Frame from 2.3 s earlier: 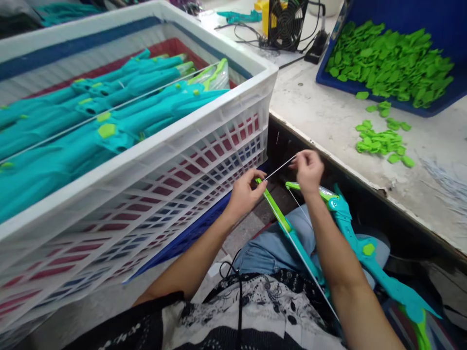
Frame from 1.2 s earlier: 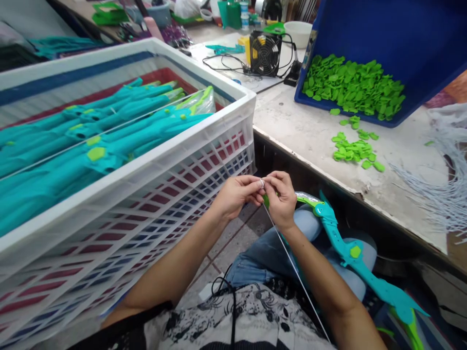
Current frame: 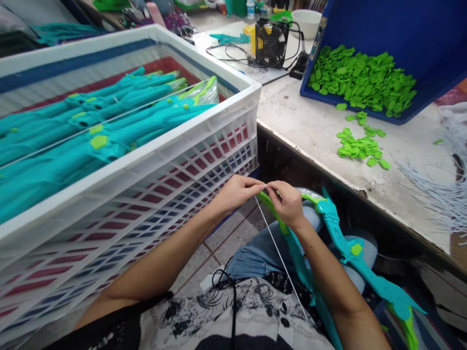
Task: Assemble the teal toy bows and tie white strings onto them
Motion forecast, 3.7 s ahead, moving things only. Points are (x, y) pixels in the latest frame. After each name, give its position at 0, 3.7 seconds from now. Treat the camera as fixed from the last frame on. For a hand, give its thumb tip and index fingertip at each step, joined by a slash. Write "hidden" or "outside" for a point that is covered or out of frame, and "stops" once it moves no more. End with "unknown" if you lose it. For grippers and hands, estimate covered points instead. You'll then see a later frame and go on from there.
left hand: (265, 187)/(269, 191) (55, 92)/(47, 91)
right hand: (269, 188)/(265, 191) (233, 133)/(234, 132)

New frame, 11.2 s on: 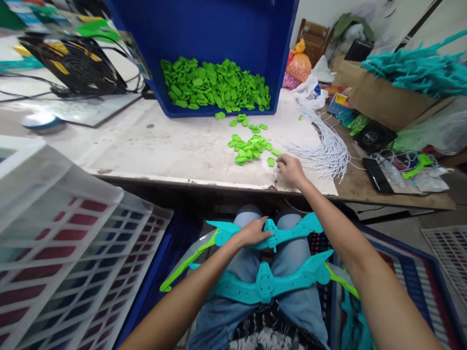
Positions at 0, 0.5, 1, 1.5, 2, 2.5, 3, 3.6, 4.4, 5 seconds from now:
teal toy bow with green tips: (271, 232) (272, 233) (275, 227) (273, 229) (274, 228) (275, 229) (277, 230) (280, 229) (278, 227) (276, 233)
small green plastic cap: (271, 161) (281, 171) (283, 184) (277, 228) (276, 231) (279, 227) hidden hidden hidden (277, 232)
small green plastic cap: (277, 153) (277, 153) (277, 153) (277, 153) (277, 153) (274, 152) (289, 177) (280, 229) hidden hidden
left hand: (271, 235)/(270, 219) (272, 234)/(273, 219) (277, 221)/(276, 221) (281, 215)/(278, 222) (282, 224)/(278, 224) (274, 242)/(280, 222) (281, 227)/(275, 224) (285, 220)/(276, 226) (277, 233)/(278, 223) (265, 304)/(263, 272)
right hand: (279, 162)/(274, 162) (279, 163)/(277, 168) (282, 190)/(279, 182) (279, 234)/(274, 232) (276, 234)/(275, 213) (275, 154)/(274, 154) (286, 179)/(286, 172) (282, 236)/(278, 231) (282, 229)/(280, 220) (271, 155)/(266, 144)

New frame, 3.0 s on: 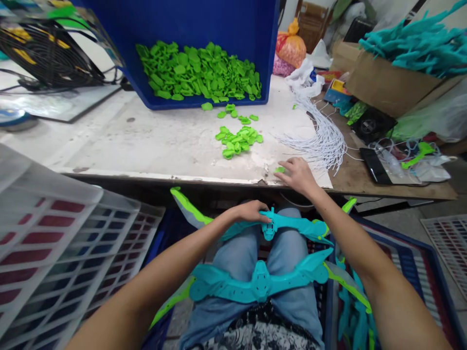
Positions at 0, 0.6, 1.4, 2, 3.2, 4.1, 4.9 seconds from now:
teal toy bow with green tips: (260, 281) (260, 281) (260, 281) (261, 281) (271, 264) (272, 275) (273, 273)
small green plastic cap: (280, 169) (271, 224) hidden hidden hidden hidden hidden
small green plastic cap: hidden hidden hidden (263, 143) (291, 171) (294, 233) (273, 283)
left hand: (272, 222)/(266, 219) (276, 215)/(268, 220) (268, 228)/(270, 218) (255, 299)/(255, 268) (270, 274)/(265, 258) (270, 274)/(267, 274) (278, 276)/(267, 271)
right hand: (277, 171)/(277, 164) (273, 231)/(269, 226) (272, 224)/(270, 215) (261, 147)/(256, 136) (286, 175)/(283, 166) (293, 243)/(290, 233) (270, 285)/(275, 261)

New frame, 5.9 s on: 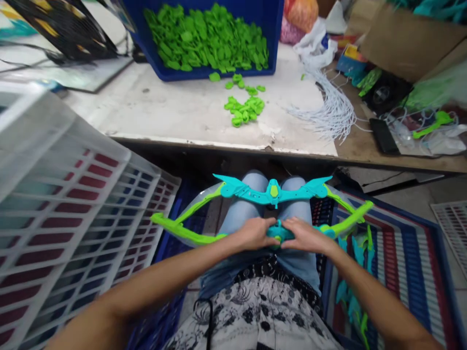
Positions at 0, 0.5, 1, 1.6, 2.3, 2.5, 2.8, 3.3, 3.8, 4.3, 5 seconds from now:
teal toy bow with green tips: (278, 233) (269, 229) (272, 228) (272, 223) (271, 223) (269, 221) (258, 226) (257, 227) (254, 223) (243, 226) (246, 226)
small green plastic cap: hidden (252, 114) (286, 138) (275, 218) (271, 230) (269, 229) (258, 229) (257, 227) (255, 223) (243, 225) (245, 227)
white string: hidden hidden hidden hidden hidden hidden hidden hidden (347, 181) (338, 183) (335, 185)
left hand: (278, 242)/(275, 226) (266, 248)/(279, 227) (272, 231)/(272, 218) (276, 216)/(273, 219) (277, 223)/(276, 219) (273, 221)/(271, 216) (263, 222)/(260, 217) (268, 193)/(265, 184) (302, 227)/(301, 225) (337, 258)/(339, 257) (347, 261)/(341, 264)
right hand: (280, 244)/(277, 228) (252, 119)/(249, 115) (286, 132)/(283, 133) (276, 225)/(273, 218) (268, 230)/(273, 210) (266, 232)/(269, 210) (323, 170)/(319, 167) (348, 148)/(348, 143) (367, 243)/(366, 245) (362, 263)/(356, 263) (349, 261)/(350, 254)

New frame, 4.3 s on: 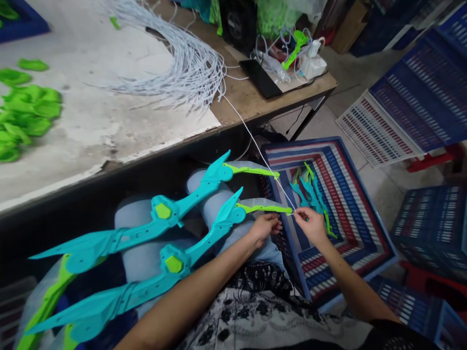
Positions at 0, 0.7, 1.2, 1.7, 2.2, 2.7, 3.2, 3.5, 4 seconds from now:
teal toy bow with green tips: (174, 264) (174, 264) (179, 263) (180, 263) (186, 267) stops
white string: (257, 148) (257, 151) (255, 184) (251, 244) stops
right hand: (296, 212)/(294, 214) (289, 216)/(287, 210) (293, 215)/(282, 197) (206, 122)/(201, 124) (280, 175)/(283, 176) (283, 177)/(281, 178) stops

